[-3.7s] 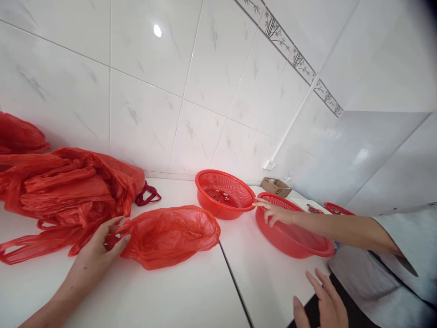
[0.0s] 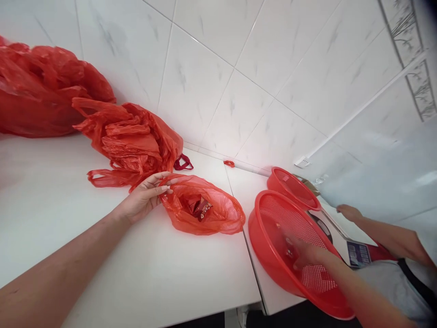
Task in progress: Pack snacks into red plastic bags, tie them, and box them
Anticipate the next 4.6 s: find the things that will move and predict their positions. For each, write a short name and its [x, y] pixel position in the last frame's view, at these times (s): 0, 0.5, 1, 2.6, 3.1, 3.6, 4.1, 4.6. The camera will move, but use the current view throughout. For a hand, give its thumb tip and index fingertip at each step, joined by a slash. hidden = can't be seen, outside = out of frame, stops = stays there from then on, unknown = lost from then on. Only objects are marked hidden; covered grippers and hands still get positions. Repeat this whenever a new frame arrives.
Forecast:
red plastic bag: [203, 207] [204, 206] [203, 207] [205, 209] [197, 208] [203, 209] [223, 180] [209, 203]
small wrapped snack: hidden hidden [281, 244] hidden [209, 199] hidden hidden hidden
left hand: [168, 188]/[170, 174] [169, 187]/[172, 174] [167, 187]/[171, 174] [169, 189]/[174, 175] [167, 190]/[173, 175] [167, 186]/[171, 173] [201, 124]/[201, 101] [167, 144]/[159, 118]

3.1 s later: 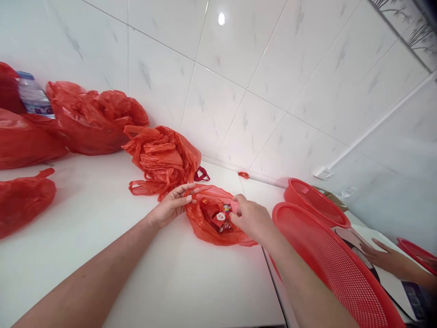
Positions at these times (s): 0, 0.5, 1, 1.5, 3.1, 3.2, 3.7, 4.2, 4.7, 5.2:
red plastic bag: [217, 217] [223, 218] [242, 191] [230, 212] [216, 201] [215, 202] [216, 208] [220, 206] [221, 205] [218, 203]
left hand: [191, 199]/[195, 186] [191, 195]/[194, 184] [224, 144]/[223, 125] [197, 161]/[191, 140] [210, 178]/[210, 179] [210, 178]/[210, 180] [215, 192]/[216, 184] [219, 187]/[224, 187] [216, 187]/[221, 186] [215, 185]/[218, 184]
right hand: [235, 214]/[234, 205] [245, 248]/[248, 232] [280, 193]/[280, 190] [288, 218]/[290, 209] [237, 183]/[225, 187] [232, 183]/[221, 185] [217, 190]/[218, 191] [224, 190]/[222, 192] [230, 192]/[228, 192] [222, 195]/[222, 192]

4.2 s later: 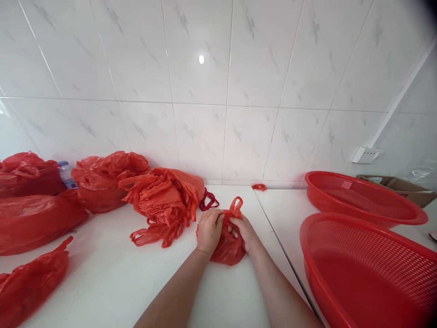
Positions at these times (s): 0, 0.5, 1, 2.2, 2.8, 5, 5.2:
red plastic bag: [229, 241] [228, 240] [227, 236] [228, 228] [229, 240] hidden hidden
left hand: [222, 216]/[228, 215] [219, 216]/[225, 214] [217, 214]/[221, 212] [198, 210]/[199, 210] [233, 236]/[229, 210] unknown
right hand: [230, 217]/[229, 221] [234, 220]/[235, 220] [231, 223]/[231, 219] [255, 211]/[258, 208] [228, 223]/[226, 216] [233, 224]/[233, 221] [232, 225]/[231, 222]

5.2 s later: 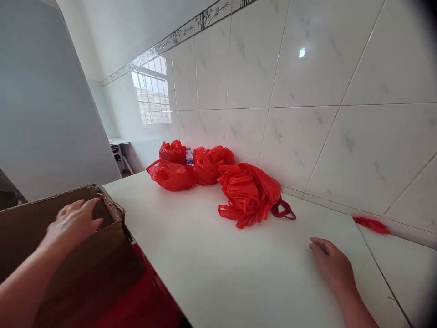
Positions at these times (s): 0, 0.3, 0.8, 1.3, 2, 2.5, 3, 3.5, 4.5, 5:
red plastic bag: hidden hidden hidden hidden hidden [244, 147] [291, 208] [288, 229] [294, 233] [293, 232]
left hand: [116, 208]/[111, 197] [190, 188]/[192, 180] [246, 166]/[248, 169] [253, 165]/[250, 169] unknown
right hand: [313, 244]/[311, 241] [313, 244]/[310, 241] [315, 242]/[311, 240] [316, 238]/[310, 238] [316, 240]/[311, 238] [315, 240]/[310, 238] [327, 235]/[314, 242] [338, 258]/[331, 250] [296, 243]/[299, 256] unknown

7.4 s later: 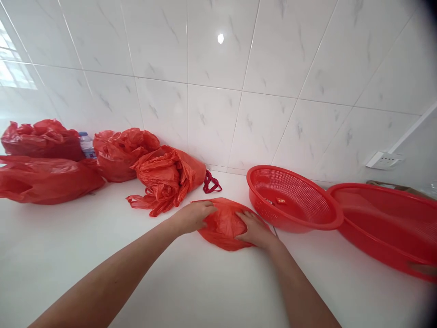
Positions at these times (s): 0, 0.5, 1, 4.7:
red plastic bag: [225, 224] [225, 223] [221, 235] [221, 234]
handful of red snack packets: [269, 202] [269, 202] [269, 202] [275, 220]
left hand: [204, 223]/[216, 215] [211, 248]/[220, 233] [216, 220]/[217, 221] [190, 210]/[187, 217]
right hand: [237, 238]/[236, 212] [225, 226]/[220, 215] [227, 239]/[220, 220] [279, 222]/[274, 225]

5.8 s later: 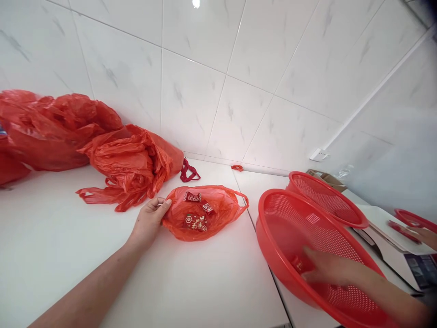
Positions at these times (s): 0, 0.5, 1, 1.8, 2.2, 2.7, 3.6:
red plastic bag: [201, 212] [203, 212] [205, 212] [204, 211] [205, 211] [214, 188] [203, 195]
small red and gold snack packet: [298, 264] [279, 229] [264, 201] [211, 204] [211, 204] hidden hidden
left hand: [172, 200]/[168, 208] [170, 201]/[166, 209] [170, 201]/[166, 208] [171, 201]/[168, 209] [173, 202]/[169, 207] [161, 176]/[160, 157] unknown

